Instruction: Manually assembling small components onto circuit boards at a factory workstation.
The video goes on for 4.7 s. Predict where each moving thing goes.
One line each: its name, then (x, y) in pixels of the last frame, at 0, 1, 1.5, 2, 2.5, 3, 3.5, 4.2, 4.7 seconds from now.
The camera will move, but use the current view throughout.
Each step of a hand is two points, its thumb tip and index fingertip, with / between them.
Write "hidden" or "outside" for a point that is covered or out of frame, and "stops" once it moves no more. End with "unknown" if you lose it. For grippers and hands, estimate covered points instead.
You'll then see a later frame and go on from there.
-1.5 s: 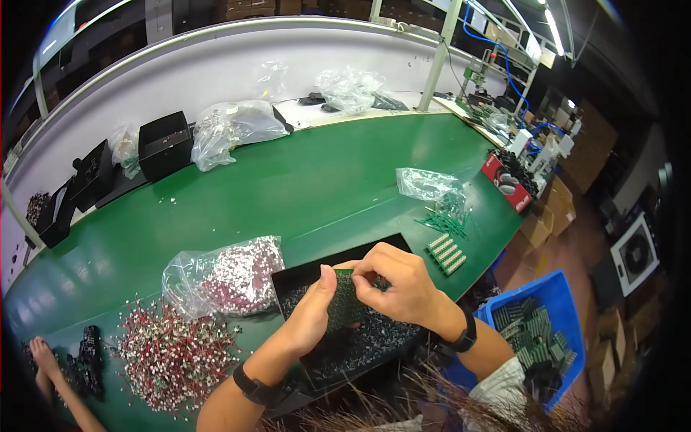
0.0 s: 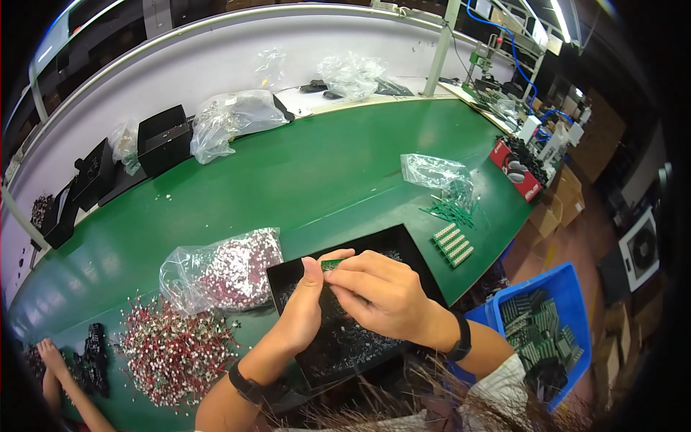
right hand: (338, 285)/(332, 275) (342, 286)/(339, 275) (349, 276)/(347, 270) (359, 275)/(365, 271) (358, 276)/(366, 274) (354, 276)/(349, 269) (371, 277)/(367, 271) (374, 282)/(374, 274) (378, 277)/(375, 269)

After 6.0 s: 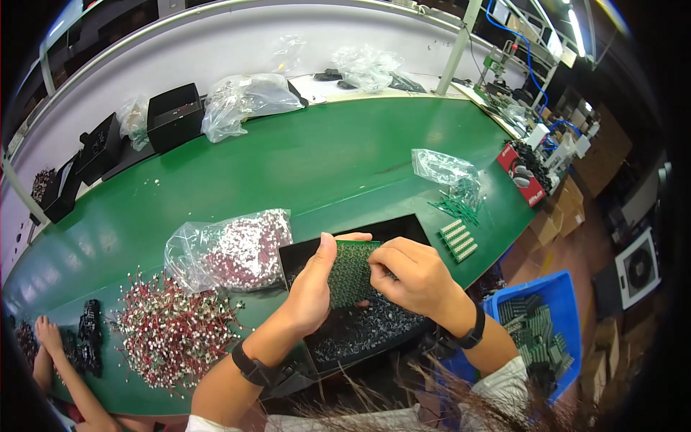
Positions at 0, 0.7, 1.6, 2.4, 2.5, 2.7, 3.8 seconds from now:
right hand: (376, 265)/(374, 261) (390, 267)/(390, 264) (370, 272)/(366, 263) (353, 273)/(344, 265) (352, 274)/(345, 266) (365, 275)/(361, 271) (359, 276)/(353, 272)

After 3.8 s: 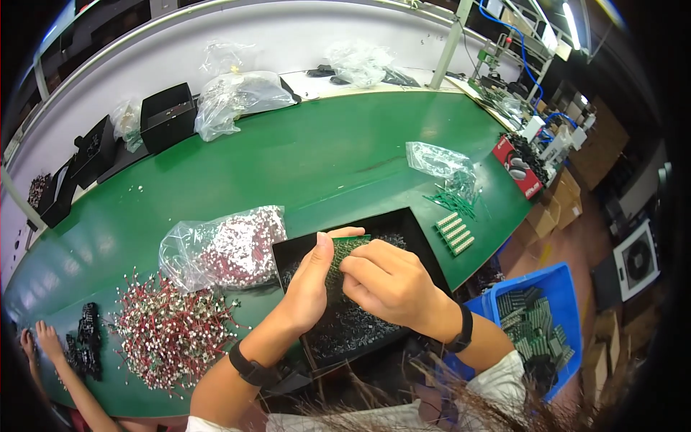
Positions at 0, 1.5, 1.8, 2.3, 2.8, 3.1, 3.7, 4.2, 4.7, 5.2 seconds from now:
right hand: (355, 271)/(348, 267) (368, 273)/(365, 262) (369, 274)/(369, 265) (375, 271)/(373, 265) (384, 271)/(385, 264) (376, 274)/(372, 269) (378, 274)/(374, 269) (383, 274)/(380, 270) (365, 279)/(357, 273) (352, 280)/(341, 272)

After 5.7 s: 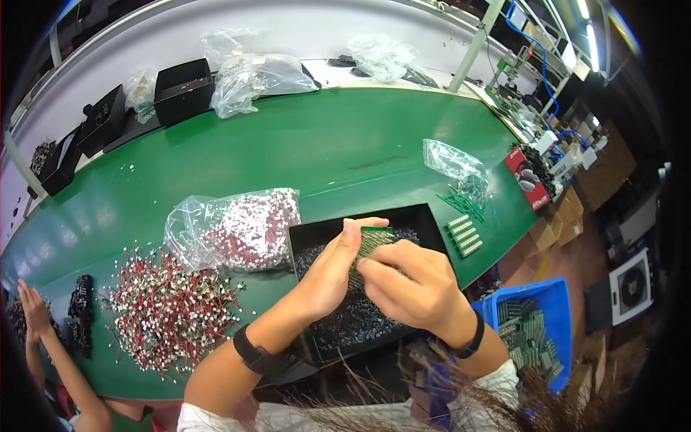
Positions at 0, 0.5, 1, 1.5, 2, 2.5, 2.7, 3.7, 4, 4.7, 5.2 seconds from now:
left hand: (347, 214)/(389, 224) (339, 211)/(384, 215) (343, 213)/(388, 220) (336, 210)/(387, 219) (332, 207)/(385, 217) (335, 211)/(385, 219) (335, 208)/(386, 218) (337, 211)/(387, 219) (337, 208)/(389, 222) (333, 205)/(386, 219) (332, 210)/(383, 223)
right hand: (374, 272)/(368, 265) (375, 282)/(370, 276) (367, 281)/(361, 275) (367, 277)/(360, 267) (384, 279)/(383, 274) (375, 271)/(371, 267) (394, 271)/(394, 269) (390, 271)/(387, 266) (400, 271)/(398, 266) (407, 275)/(407, 271) (395, 277)/(394, 272)

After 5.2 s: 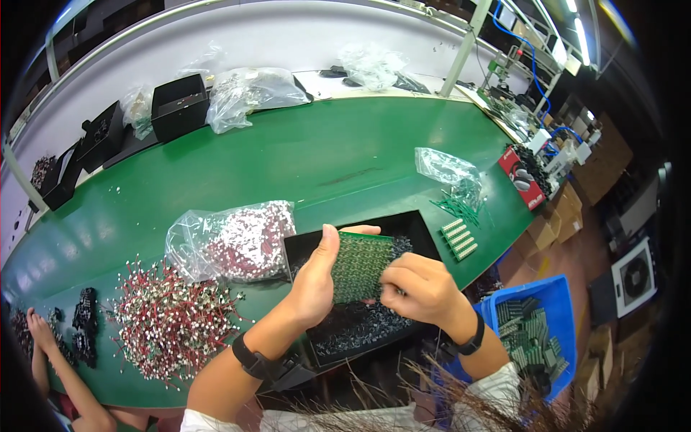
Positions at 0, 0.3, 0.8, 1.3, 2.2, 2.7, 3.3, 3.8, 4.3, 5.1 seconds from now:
right hand: (389, 282)/(387, 277) (386, 284)/(385, 277) (391, 283)/(388, 281) (365, 285)/(359, 279) (372, 286)/(374, 283) (347, 294)/(345, 286) (347, 298)/(345, 291) (371, 291)/(372, 289) (351, 304)/(346, 298) (360, 299)/(357, 293)

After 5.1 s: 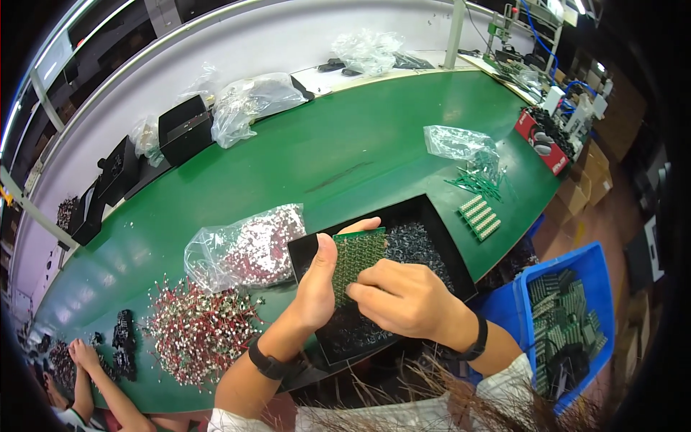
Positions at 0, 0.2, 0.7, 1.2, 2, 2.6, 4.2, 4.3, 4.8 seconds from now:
right hand: (364, 297)/(356, 292) (371, 295)/(364, 293) (360, 303)/(353, 298) (373, 294)/(365, 291) (383, 297)/(378, 294) (385, 299)/(382, 299) (388, 293)/(388, 288) (380, 297)/(375, 292) (405, 288)/(404, 285)

